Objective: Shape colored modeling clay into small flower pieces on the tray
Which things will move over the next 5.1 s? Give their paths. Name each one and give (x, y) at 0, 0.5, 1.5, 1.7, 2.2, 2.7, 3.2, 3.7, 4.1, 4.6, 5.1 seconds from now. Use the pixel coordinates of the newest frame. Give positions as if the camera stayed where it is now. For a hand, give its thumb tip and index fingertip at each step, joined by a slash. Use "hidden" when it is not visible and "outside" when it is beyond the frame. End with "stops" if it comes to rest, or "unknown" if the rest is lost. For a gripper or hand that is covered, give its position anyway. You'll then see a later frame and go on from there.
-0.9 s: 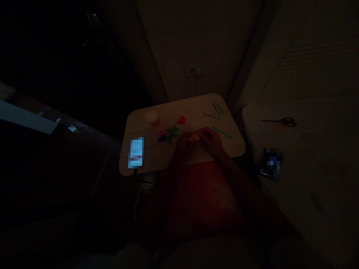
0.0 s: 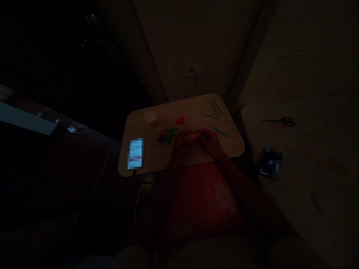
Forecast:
orange modeling clay: (191, 137) (191, 137) (189, 137) (189, 137) (190, 134) (178, 135) (140, 111) (147, 115) (152, 118) (143, 108) (144, 110)
left hand: (192, 139)/(192, 134) (191, 139)/(190, 133) (189, 139)/(187, 132) (190, 139)/(186, 131) (184, 135)/(185, 131) (184, 134)/(180, 132) (143, 112)/(142, 110) unknown

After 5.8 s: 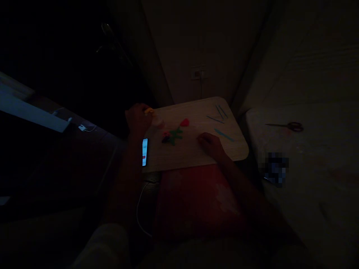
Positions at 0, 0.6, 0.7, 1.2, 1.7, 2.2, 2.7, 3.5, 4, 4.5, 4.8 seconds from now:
orange modeling clay: (152, 115) (153, 118) (153, 117) (156, 122) (173, 129) (196, 136) (198, 138) (197, 141) (196, 141) (195, 136) (196, 136)

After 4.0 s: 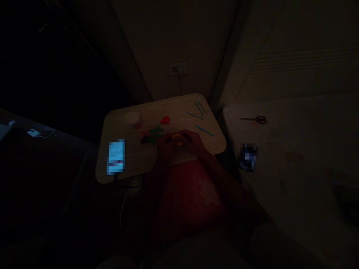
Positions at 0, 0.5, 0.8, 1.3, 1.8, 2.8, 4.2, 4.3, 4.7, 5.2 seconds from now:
left hand: (179, 136)/(178, 136) (176, 134)/(176, 131) (177, 134)/(178, 130) (180, 136)/(184, 133) (181, 135)/(180, 133) (185, 137)/(182, 143) (176, 133)/(179, 131) (178, 133)/(181, 130) (184, 138)/(181, 132) (182, 137)/(183, 136)
right hand: (178, 137)/(176, 135) (179, 137)/(176, 132) (178, 135)/(176, 136) (179, 133)/(178, 136) (179, 135)/(179, 139) (182, 133)/(180, 142) (179, 136)/(178, 138) (179, 137)/(178, 137) (181, 139)/(184, 135) (181, 138)/(183, 133)

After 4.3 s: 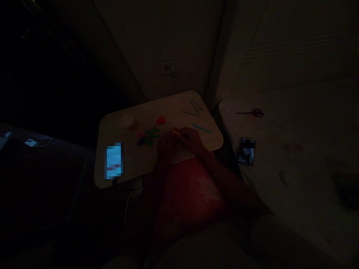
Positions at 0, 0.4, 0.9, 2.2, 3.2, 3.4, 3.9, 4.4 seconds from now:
left hand: (174, 133)/(177, 130) (181, 137)/(177, 131) (178, 136)/(179, 135) (175, 134)/(173, 131) (175, 134)/(174, 136) (176, 134)/(177, 140) (175, 135)/(176, 139) (173, 132)/(175, 138)
right hand: (176, 136)/(175, 137) (178, 138)/(180, 134) (178, 137)/(179, 132) (177, 138)/(175, 131) (175, 136)/(178, 141) (176, 135)/(178, 140) (175, 136)/(180, 142) (180, 131)/(182, 138)

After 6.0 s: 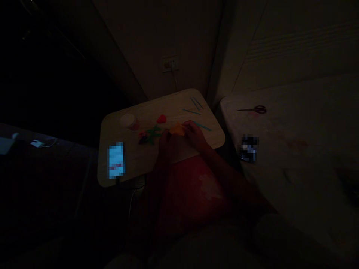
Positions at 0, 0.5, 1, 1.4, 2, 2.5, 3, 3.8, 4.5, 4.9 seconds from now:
left hand: (177, 132)/(173, 137) (174, 130)/(171, 131) (175, 132)/(175, 133) (173, 130)/(173, 135) (169, 130)/(170, 132) (181, 133)/(178, 136) (181, 134)/(180, 141) (185, 137)/(180, 139) stops
right hand: (182, 127)/(183, 128) (180, 130)/(181, 130) (176, 134)/(181, 133) (177, 136)/(177, 133) (177, 137)/(177, 135) (179, 134)/(180, 128) (178, 133)/(178, 136) (179, 133)/(180, 138) (178, 131)/(178, 141) (179, 130)/(180, 139)

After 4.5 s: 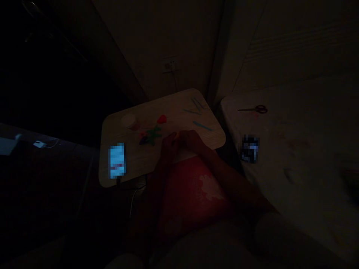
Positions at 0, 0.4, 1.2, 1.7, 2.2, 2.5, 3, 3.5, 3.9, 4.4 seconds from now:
left hand: (182, 136)/(180, 141) (183, 136)/(181, 138) (178, 133)/(180, 140) (177, 134)/(178, 138) (187, 140)/(178, 142) (185, 139)/(180, 142) (185, 139)/(179, 141) (177, 134)/(175, 137) (178, 136)/(175, 135) (182, 137)/(183, 130)
right hand: (178, 131)/(178, 141) (179, 130)/(181, 139) (181, 131)/(184, 138) (182, 131)/(183, 136) (180, 134)/(180, 141) (176, 140)/(180, 144) (179, 134)/(183, 140) stops

